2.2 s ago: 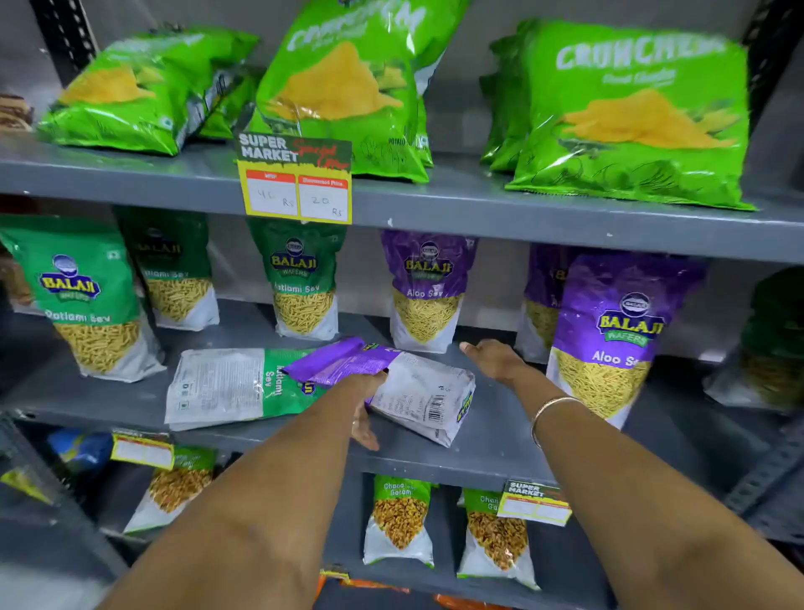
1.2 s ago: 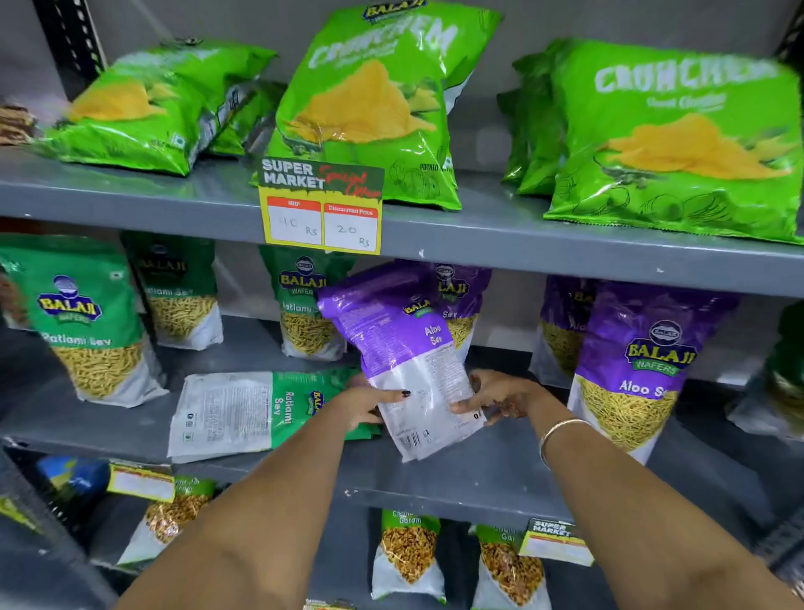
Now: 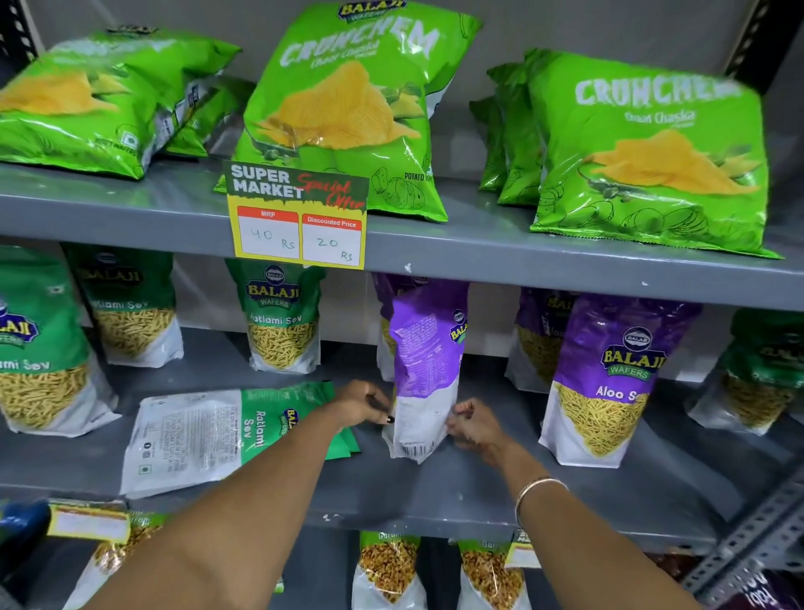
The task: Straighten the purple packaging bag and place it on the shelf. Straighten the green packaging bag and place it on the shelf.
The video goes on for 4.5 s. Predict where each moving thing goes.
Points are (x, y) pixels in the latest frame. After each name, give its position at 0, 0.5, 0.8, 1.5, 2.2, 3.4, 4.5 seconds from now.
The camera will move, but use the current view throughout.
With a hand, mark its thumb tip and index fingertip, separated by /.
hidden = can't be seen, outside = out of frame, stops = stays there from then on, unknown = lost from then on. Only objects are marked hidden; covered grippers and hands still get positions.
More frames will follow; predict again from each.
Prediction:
green Ratlami Sev pouch: (236, 434) (236, 434) (236, 434) (236, 434) (236, 434) (244, 387) (239, 360)
left hand: (381, 426)/(388, 413) (401, 412)/(392, 390) (403, 406)/(390, 379) (391, 413)/(369, 385) (361, 413)/(342, 380) (190, 430)/(207, 400) (200, 419)/(203, 379)
right hand: (452, 432)/(454, 415) (418, 429)/(434, 397) (440, 413)/(441, 400) (443, 415)/(442, 396) (456, 461)/(469, 457) (236, 407)/(254, 402) (257, 412)/(254, 391)

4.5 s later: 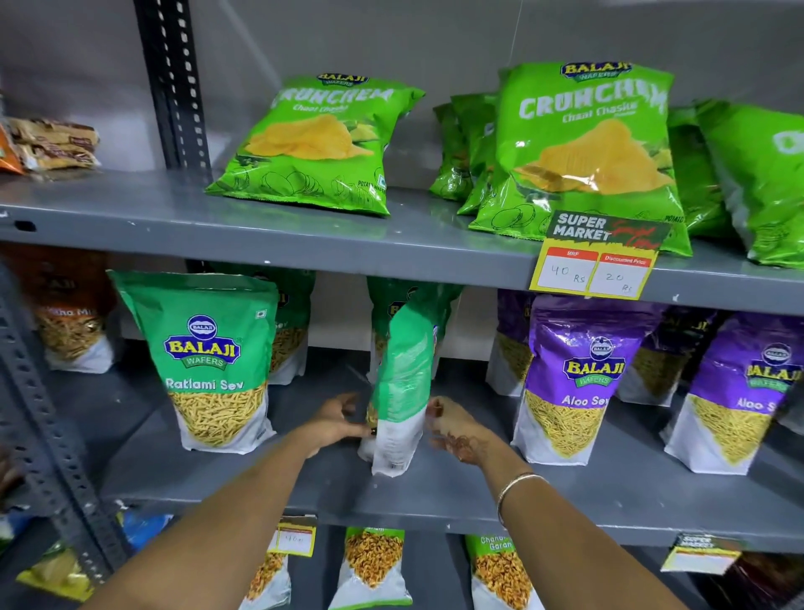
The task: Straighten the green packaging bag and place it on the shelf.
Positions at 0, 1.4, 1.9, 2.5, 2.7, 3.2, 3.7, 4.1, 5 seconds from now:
green Ratlami Sev pouch: (404, 377) (418, 371) (422, 368) (422, 368) (422, 368) (422, 368) (422, 368) (416, 370) (421, 403)
green Ratlami Sev pouch: (207, 360) (207, 360) (207, 360) (213, 371) (204, 385) (196, 393) (180, 395) stops
left hand: (373, 435)/(355, 395) (367, 438)/(351, 431) (189, 434)/(165, 440) (192, 445)/(184, 427) (181, 462)/(174, 439) (173, 473)/(172, 441) (184, 521)/(157, 537) (367, 445)/(343, 404) (387, 479)/(362, 453)
right hand: (427, 427)/(416, 407) (434, 447)/(442, 449) (271, 430)/(287, 410) (207, 438)/(245, 411) (194, 453)/(240, 420) (187, 463)/(230, 424) (314, 481)/(327, 495) (428, 441)/(451, 414) (425, 475)/(440, 434)

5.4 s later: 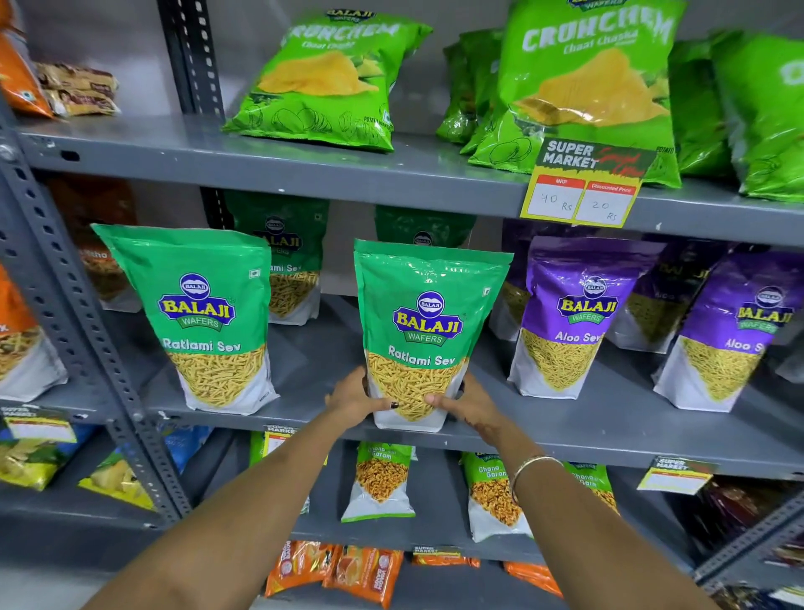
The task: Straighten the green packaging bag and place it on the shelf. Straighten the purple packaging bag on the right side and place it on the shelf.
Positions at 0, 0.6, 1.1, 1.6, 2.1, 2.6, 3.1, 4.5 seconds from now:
purple Aloo Sev pouch: (573, 317) (573, 317) (562, 324) (586, 345) (599, 352) (608, 353) stops
purple Aloo Sev pouch: (732, 331) (732, 331) (732, 331) (732, 331) (732, 331) (732, 331) (712, 330) (739, 365)
left hand: (395, 406)/(373, 379) (514, 400)/(513, 353) (555, 389)/(523, 367) (567, 412)/(526, 394) (574, 416)/(531, 395) (582, 417)/(551, 414) (694, 398)/(654, 367) (733, 434)/(691, 408)
right hand: (425, 400)/(441, 369) (560, 378)/(606, 362) (569, 388)/(571, 369) (592, 418)/(590, 396) (599, 425)/(596, 402) (636, 419)/(648, 400) (731, 379)/(747, 369) (778, 439)/(762, 403)

